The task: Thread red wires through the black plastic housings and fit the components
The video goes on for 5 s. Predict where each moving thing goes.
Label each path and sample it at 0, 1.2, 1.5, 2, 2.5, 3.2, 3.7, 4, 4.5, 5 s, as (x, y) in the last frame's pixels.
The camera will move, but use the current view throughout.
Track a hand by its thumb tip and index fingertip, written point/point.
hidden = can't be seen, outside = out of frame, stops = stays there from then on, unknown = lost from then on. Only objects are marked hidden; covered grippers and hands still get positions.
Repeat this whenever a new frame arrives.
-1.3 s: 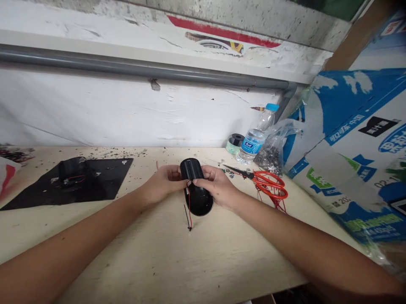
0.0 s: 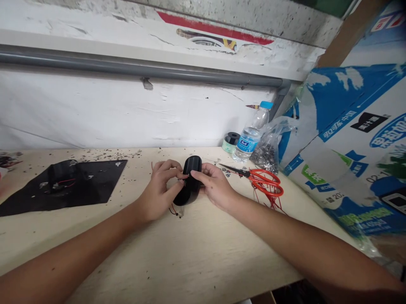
black plastic housing: (190, 180) (195, 172) (194, 172) (193, 174) (192, 176) (186, 180) (162, 176) (167, 177) (171, 178) (176, 184)
left hand: (182, 179)/(187, 182) (183, 185)/(190, 182) (185, 189)/(191, 188) (183, 185)/(194, 173) (186, 184)/(193, 179) (179, 167)/(179, 171) (169, 159)/(171, 166) (171, 159)/(171, 163) (173, 161)/(173, 166) (181, 168)/(180, 162)
right hand: (191, 171)/(196, 173) (197, 166)/(201, 167) (196, 167)/(201, 166) (196, 167)/(201, 169) (195, 169)/(197, 170) (197, 164)/(190, 163) (194, 181)/(192, 181) (188, 179)/(188, 182) (191, 177)/(189, 180) (190, 163)/(190, 163)

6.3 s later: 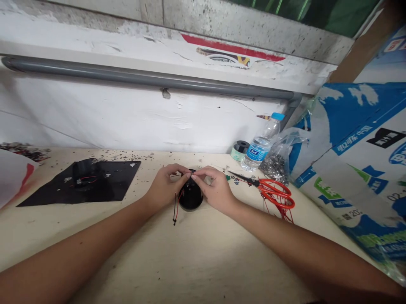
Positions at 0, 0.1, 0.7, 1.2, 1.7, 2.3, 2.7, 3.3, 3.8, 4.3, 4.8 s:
short red wire with metal contact: (192, 175) (191, 175) (194, 177) (192, 179) (191, 179) (191, 181) (191, 180) (196, 183) (192, 174) (187, 180) (190, 182)
left hand: (192, 173)/(191, 175) (192, 174)/(192, 175) (192, 176)/(193, 178) (191, 177)/(194, 182) (190, 177)/(194, 184) (189, 177)/(193, 187) (191, 178)/(194, 185) (190, 173)/(191, 175) (190, 172)/(189, 176) (192, 178)/(193, 183) (195, 184)/(194, 189)
right hand: (193, 175)/(192, 177) (194, 176)/(191, 178) (195, 178)/(191, 182) (195, 180)/(191, 186) (194, 180)/(191, 187) (195, 182)/(192, 191) (195, 182)/(191, 191) (198, 173)/(195, 178) (197, 177)/(195, 172) (198, 181)/(197, 185) (200, 177)/(200, 178)

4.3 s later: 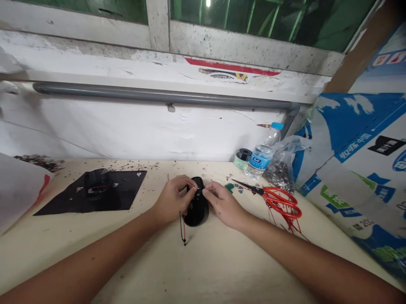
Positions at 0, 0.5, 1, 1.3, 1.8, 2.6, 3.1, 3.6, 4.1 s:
black plastic housing: (195, 203) (201, 202) (203, 201) (203, 189) (197, 193) stops
short red wire with metal contact: (192, 188) (195, 191) (198, 197) (202, 197) (201, 194) (205, 200) (206, 199) (205, 191) hidden
left hand: (197, 187)/(198, 191) (199, 192)/(199, 198) (202, 193)/(202, 199) (195, 180)/(191, 169) (204, 189)/(205, 186) (204, 190)/(202, 185) (206, 188)/(202, 185) (204, 190)/(204, 189) (206, 190)/(205, 192)
right hand: (202, 189)/(202, 193) (205, 186)/(204, 186) (206, 184)/(206, 183) (209, 179)/(207, 176) (202, 186)/(199, 183) (201, 189)/(195, 187) (201, 189)/(197, 191) (204, 190)/(201, 190) (203, 190)/(202, 191)

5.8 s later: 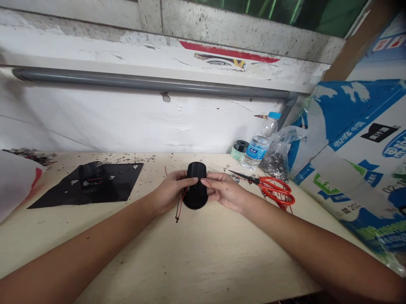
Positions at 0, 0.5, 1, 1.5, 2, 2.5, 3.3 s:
black plastic housing: (195, 186) (196, 187) (195, 187) (195, 188) (195, 188) (195, 187) (193, 170)
left hand: (202, 179)/(202, 180) (199, 176)/(200, 181) (201, 178)/(199, 181) (202, 182)/(201, 183) (203, 182)/(201, 181) (202, 182)/(202, 181) (190, 171)/(194, 169)
right hand: (202, 182)/(196, 179) (202, 182)/(197, 178) (201, 183)/(197, 179) (201, 183)/(197, 179) (200, 184)/(197, 181) (199, 184)/(197, 182) (216, 170)/(214, 165)

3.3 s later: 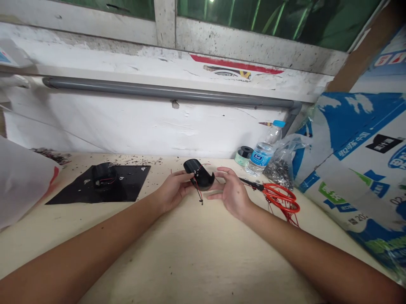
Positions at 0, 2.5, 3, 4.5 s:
black plastic housing: (104, 177) (174, 159) (203, 175) (194, 201)
left hand: (196, 175)/(200, 173) (169, 179)/(175, 175) (191, 198)/(209, 190) (195, 184)/(195, 184)
right hand: (222, 175)/(219, 170) outside (209, 167)/(201, 174) (197, 186)/(195, 183)

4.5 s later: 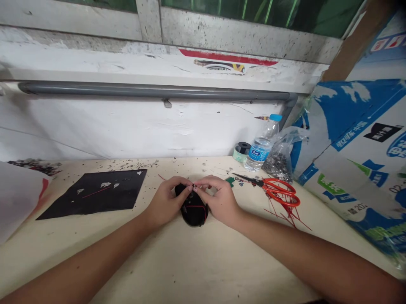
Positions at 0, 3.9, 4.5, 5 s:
black plastic housing: (193, 205) (189, 213) stops
right hand: (196, 188)/(193, 185) (293, 190)/(286, 183) (196, 187)/(193, 188) (195, 192)/(192, 193)

